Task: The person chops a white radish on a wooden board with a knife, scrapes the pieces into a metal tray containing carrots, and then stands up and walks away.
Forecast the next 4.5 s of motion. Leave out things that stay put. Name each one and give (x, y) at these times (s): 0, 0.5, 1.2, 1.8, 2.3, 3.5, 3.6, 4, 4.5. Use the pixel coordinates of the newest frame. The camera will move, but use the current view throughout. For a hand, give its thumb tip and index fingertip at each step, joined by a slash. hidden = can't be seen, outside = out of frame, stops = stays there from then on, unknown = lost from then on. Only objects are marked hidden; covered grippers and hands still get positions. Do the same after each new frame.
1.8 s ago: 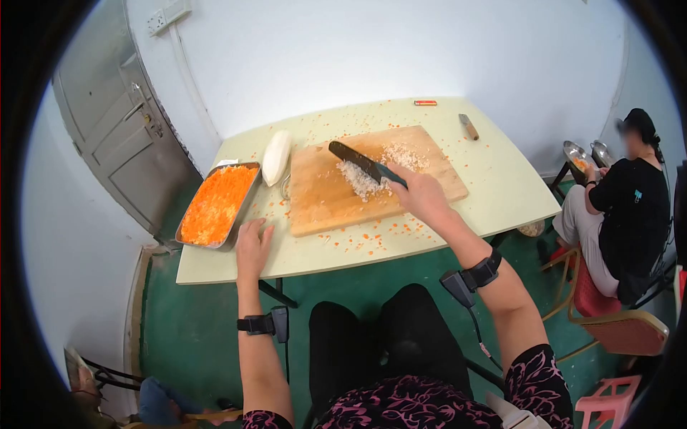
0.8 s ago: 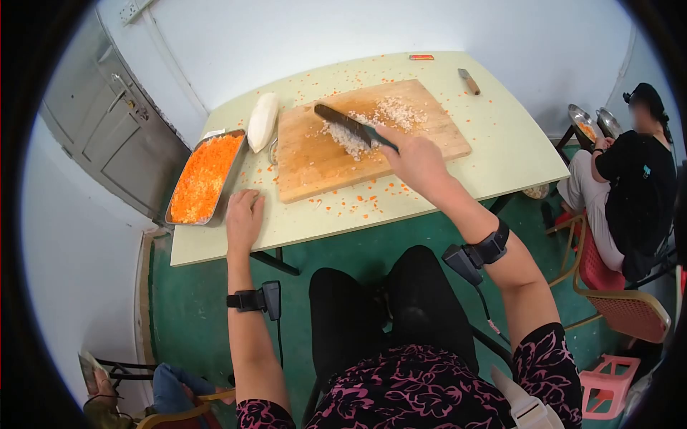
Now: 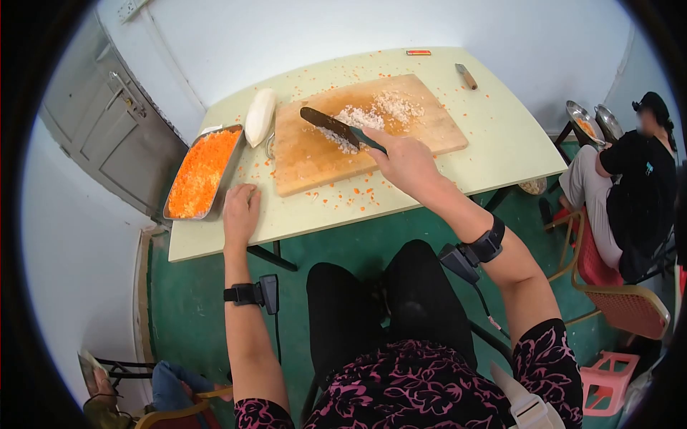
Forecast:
black cleaver with teal handle: (342, 130) (358, 122) (351, 124) (346, 134) (372, 112) (397, 129) stops
left hand: (256, 196)/(253, 189) (256, 195)/(253, 190) (256, 195)/(254, 189) (255, 193)/(252, 188) (254, 193)/(252, 192) (267, 105)/(267, 107) (274, 100)/(272, 100) (311, 112)/(302, 97) (315, 142)/(310, 133)
right hand: (373, 151)/(369, 134) (387, 144)/(385, 125) (381, 146)/(377, 127) (377, 157)/(374, 136) (401, 130)/(400, 113) (362, 197)/(380, 171) (325, 239)/(328, 226) (294, 251)/(288, 258) (348, 242)/(353, 235)

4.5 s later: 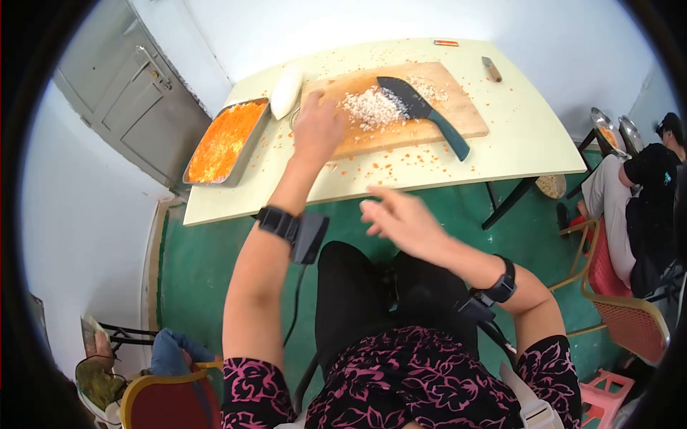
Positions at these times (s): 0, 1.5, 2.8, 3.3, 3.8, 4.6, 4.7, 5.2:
black cleaver with teal handle: (421, 108) (393, 90) (380, 96) (399, 91) (402, 91) (423, 81) (433, 79) (450, 73)
left hand: (339, 114)/(334, 106) (315, 143)/(311, 134) stops
right hand: (363, 208)/(369, 205) (422, 116)/(418, 91) (404, 114)/(402, 95) (418, 106)/(418, 86) (421, 109)/(420, 92) (446, 99)/(449, 85) (451, 100)/(454, 87) (470, 94)/(473, 81)

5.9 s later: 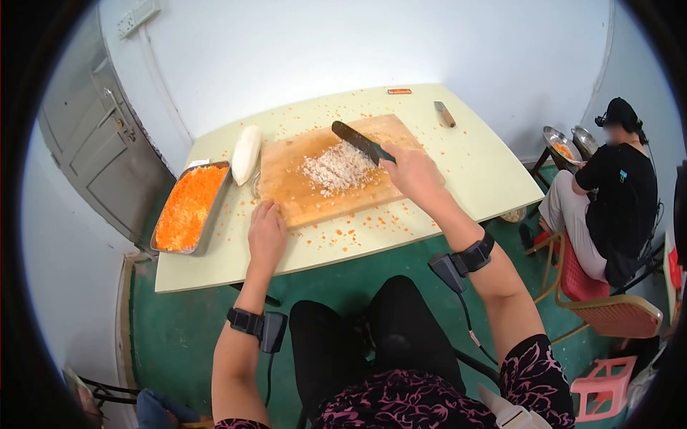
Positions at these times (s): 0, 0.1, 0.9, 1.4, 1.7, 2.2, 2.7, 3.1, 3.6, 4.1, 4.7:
black cleaver with teal handle: (366, 146) (364, 131) (365, 135) (436, 147) (413, 159) (334, 157) (333, 148) (334, 162) (340, 156) (334, 160) (346, 149)
right hand: (388, 162)/(386, 144) (387, 159)/(387, 141) (386, 162)/(386, 143) (451, 162)/(451, 153) (431, 178)/(432, 165) (365, 181)/(359, 159) (360, 179)/(359, 156) (360, 180)/(356, 159) (365, 178)/(362, 157) (360, 180)/(359, 161) (371, 168)/(372, 151)

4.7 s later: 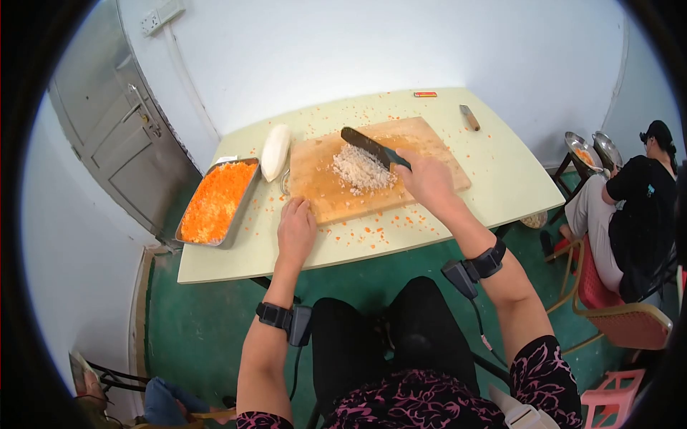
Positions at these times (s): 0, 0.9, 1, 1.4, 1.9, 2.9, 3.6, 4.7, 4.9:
black cleaver with teal handle: (377, 149) (374, 149) (374, 146) (361, 161) (355, 164) (358, 163) (351, 164) (340, 186) (355, 165)
right hand: (400, 169)/(402, 152) (396, 169)/(397, 151) (397, 166)/(397, 148) (384, 181)/(382, 162) (380, 186)/(378, 167) (383, 184)/(383, 166) (382, 189)/(381, 170) (370, 205)/(367, 185) (381, 186)/(382, 168)

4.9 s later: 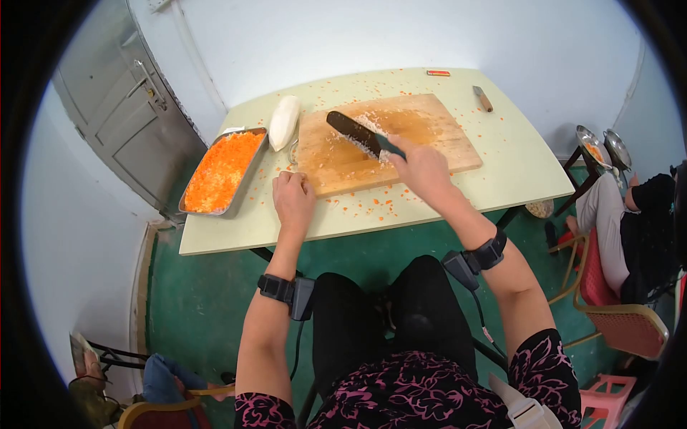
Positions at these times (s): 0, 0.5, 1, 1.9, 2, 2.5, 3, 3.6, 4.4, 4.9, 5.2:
black cleaver with teal handle: (366, 135) (370, 122) (364, 129) (373, 132) (375, 129) (383, 123) (392, 118) (385, 119) (379, 133) stops
right hand: (392, 158)/(394, 139) (396, 150)/(396, 128) (392, 155)/(391, 136) (400, 155)/(398, 136) (399, 149)/(399, 132) (408, 144)/(407, 128) (411, 136)/(411, 119) (409, 144)/(408, 126) (403, 157)/(403, 137) stops

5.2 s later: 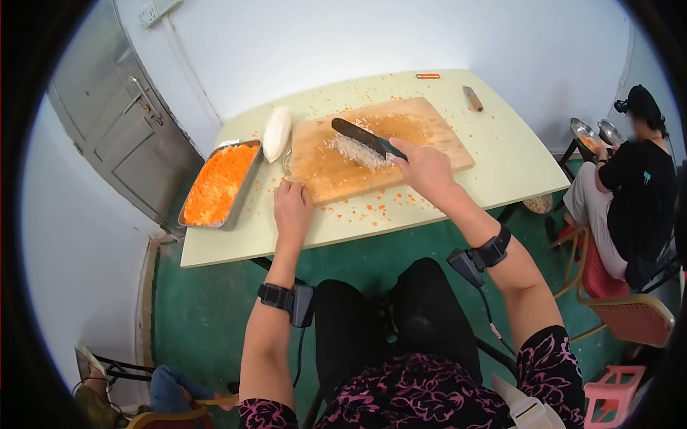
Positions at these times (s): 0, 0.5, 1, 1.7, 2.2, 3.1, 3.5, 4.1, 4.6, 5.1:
black cleaver with teal handle: (369, 139) (365, 144) (355, 150) (372, 135) (369, 140) (378, 123) (382, 131) (374, 129) (393, 138) (392, 139)
right hand: (396, 159)/(394, 139) (390, 162)/(388, 144) (382, 169)/(380, 152) (394, 154)/(395, 135) (392, 159)/(391, 140) (402, 150)/(401, 131) (405, 148)/(404, 131) (400, 149)/(399, 131) (417, 162)/(416, 143) (415, 164)/(414, 146)

